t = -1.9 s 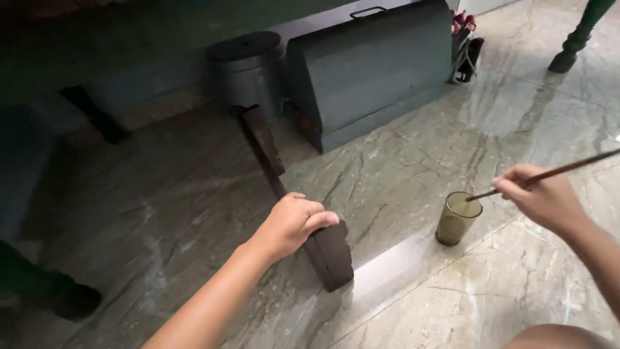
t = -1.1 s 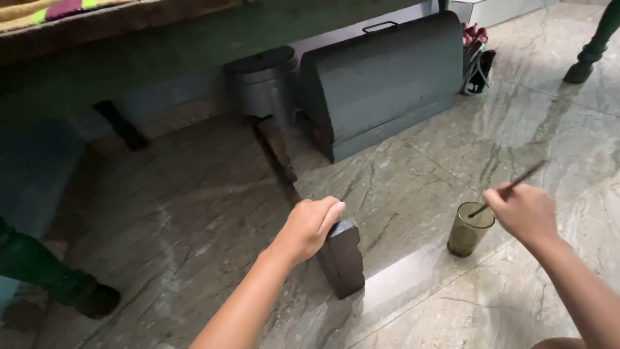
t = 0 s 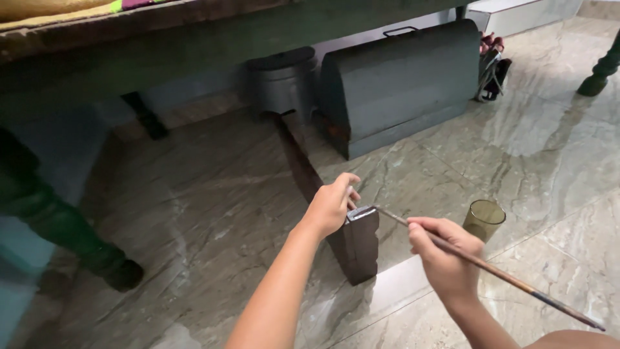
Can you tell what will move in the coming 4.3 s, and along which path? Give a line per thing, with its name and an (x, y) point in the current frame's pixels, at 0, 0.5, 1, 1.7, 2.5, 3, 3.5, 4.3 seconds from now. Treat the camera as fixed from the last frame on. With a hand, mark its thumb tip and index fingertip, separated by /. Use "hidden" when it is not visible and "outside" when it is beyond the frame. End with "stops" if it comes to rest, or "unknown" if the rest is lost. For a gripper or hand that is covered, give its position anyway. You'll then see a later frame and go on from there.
long thin paintbrush: (487, 267) (481, 261) (451, 289) (439, 305) (423, 316) (445, 313) (412, 315) (440, 306)
right hand: (412, 228)/(409, 221) (411, 221)/(411, 214) (410, 246)/(410, 239) (408, 256)/(407, 252) (391, 268)/(389, 266) (392, 258)/(391, 251) (376, 266)/(377, 263) (401, 252)/(400, 251)

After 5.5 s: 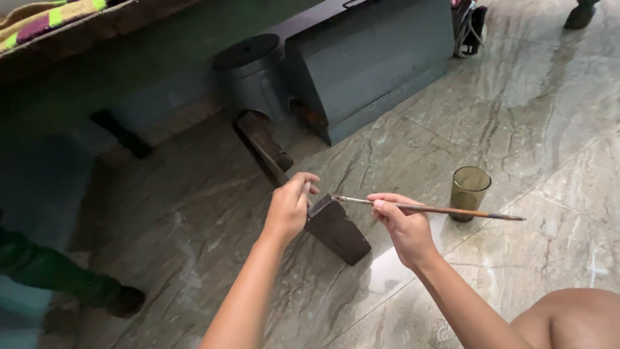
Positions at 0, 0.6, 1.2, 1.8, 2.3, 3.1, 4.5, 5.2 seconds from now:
long thin paintbrush: (428, 208) (417, 242) (381, 290) (378, 289) (377, 289) (408, 286) (481, 161) (447, 263)
left hand: (307, 184)/(315, 179) (321, 174)/(329, 169) (320, 171)/(327, 167) (317, 176)/(328, 166) (319, 174)/(328, 167) stops
right hand: (380, 203)/(372, 198) (383, 222)/(381, 216) (352, 252)/(354, 248) (347, 255)/(346, 248) (349, 258)/(349, 251) (358, 250)/(358, 248) (462, 183)/(479, 186) (402, 237)/(406, 237)

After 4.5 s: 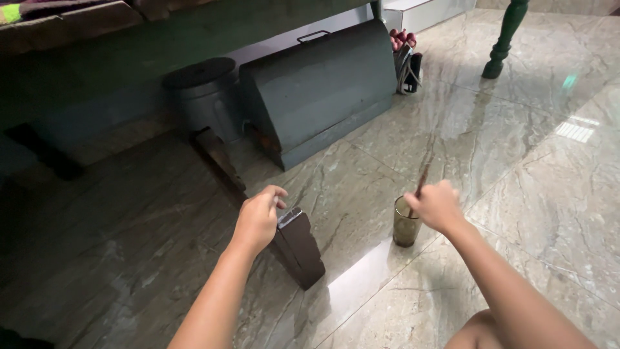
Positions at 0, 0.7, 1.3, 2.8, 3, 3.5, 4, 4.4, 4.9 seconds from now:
long thin paintbrush: (420, 186) (391, 285) (384, 298) (371, 305) (377, 295) (377, 300) (350, 324) (382, 283) (377, 295)
right hand: (405, 206)/(419, 210) (351, 260)/(354, 260) (340, 269)/(335, 262) (328, 273)/(321, 265) (347, 261)/(341, 251) (334, 273)/(329, 270) (321, 286)/(317, 278) (349, 258)/(343, 253) (331, 276)/(322, 270)

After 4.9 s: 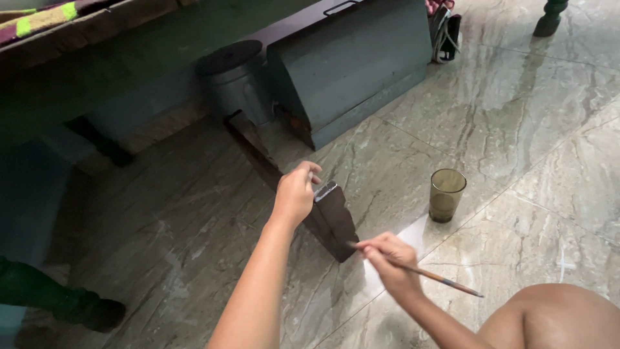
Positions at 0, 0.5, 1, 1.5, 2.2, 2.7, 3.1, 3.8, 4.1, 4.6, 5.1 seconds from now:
long thin paintbrush: (415, 269) (399, 292) (400, 289) (409, 270) (460, 166) (520, 171) (425, 264) (420, 261) (398, 294) (400, 289) (409, 283)
right hand: (367, 251)/(357, 246) (357, 262)/(352, 256) (365, 256)/(359, 250) (378, 241)/(374, 235) (449, 179)/(453, 175) (478, 168)/(479, 163) (384, 243)/(389, 245) (380, 244)/(384, 247) (356, 266)/(361, 269) (361, 260)/(367, 265) (368, 257)/(373, 263)

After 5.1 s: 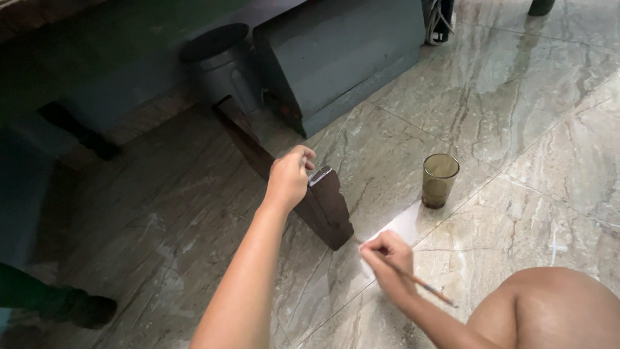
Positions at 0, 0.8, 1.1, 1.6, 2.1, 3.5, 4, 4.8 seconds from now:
long thin paintbrush: (405, 272) (400, 274) (413, 255) (403, 259) (393, 268) (390, 256) (386, 261) (400, 250)

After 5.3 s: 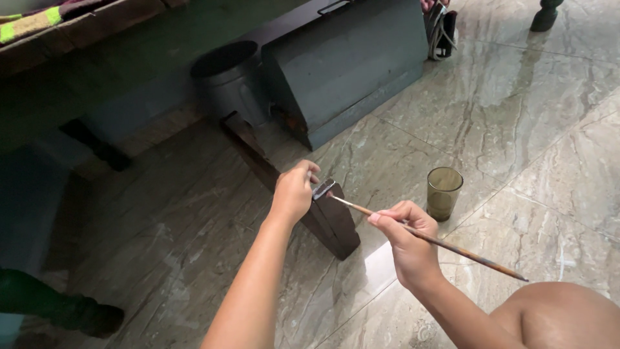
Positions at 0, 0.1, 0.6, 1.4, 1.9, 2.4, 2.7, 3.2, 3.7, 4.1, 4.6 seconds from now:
dark wooden low stool: (293, 189) (293, 189) (294, 189) (294, 187) (294, 187) (296, 187) (297, 187) (295, 196) (283, 194) (234, 212) (238, 230)
long thin paintbrush: (426, 238) (424, 241) (426, 246) (429, 243) (426, 246) (425, 259) (411, 259) (411, 241) (403, 227) (399, 221) (401, 225)
left hand: (307, 176)/(315, 168) (307, 174)/(316, 169) (309, 173)/(317, 168) (307, 174)/(317, 167) (307, 176)/(318, 167) (310, 172)/(319, 168) (309, 176)/(320, 167) (305, 186)/(268, 187) (277, 199)/(264, 203) (204, 245)/(197, 239) (191, 265)/(193, 251)
right hand: (376, 220)/(385, 223) (380, 225)/(389, 229) (382, 228)/(391, 235) (388, 215)/(400, 223) (391, 226)/(400, 232) (391, 245)/(399, 251) (384, 250)/(386, 253) (395, 230)/(402, 234) (394, 219)/(402, 224) (392, 216)/(399, 218) (399, 221)/(401, 222)

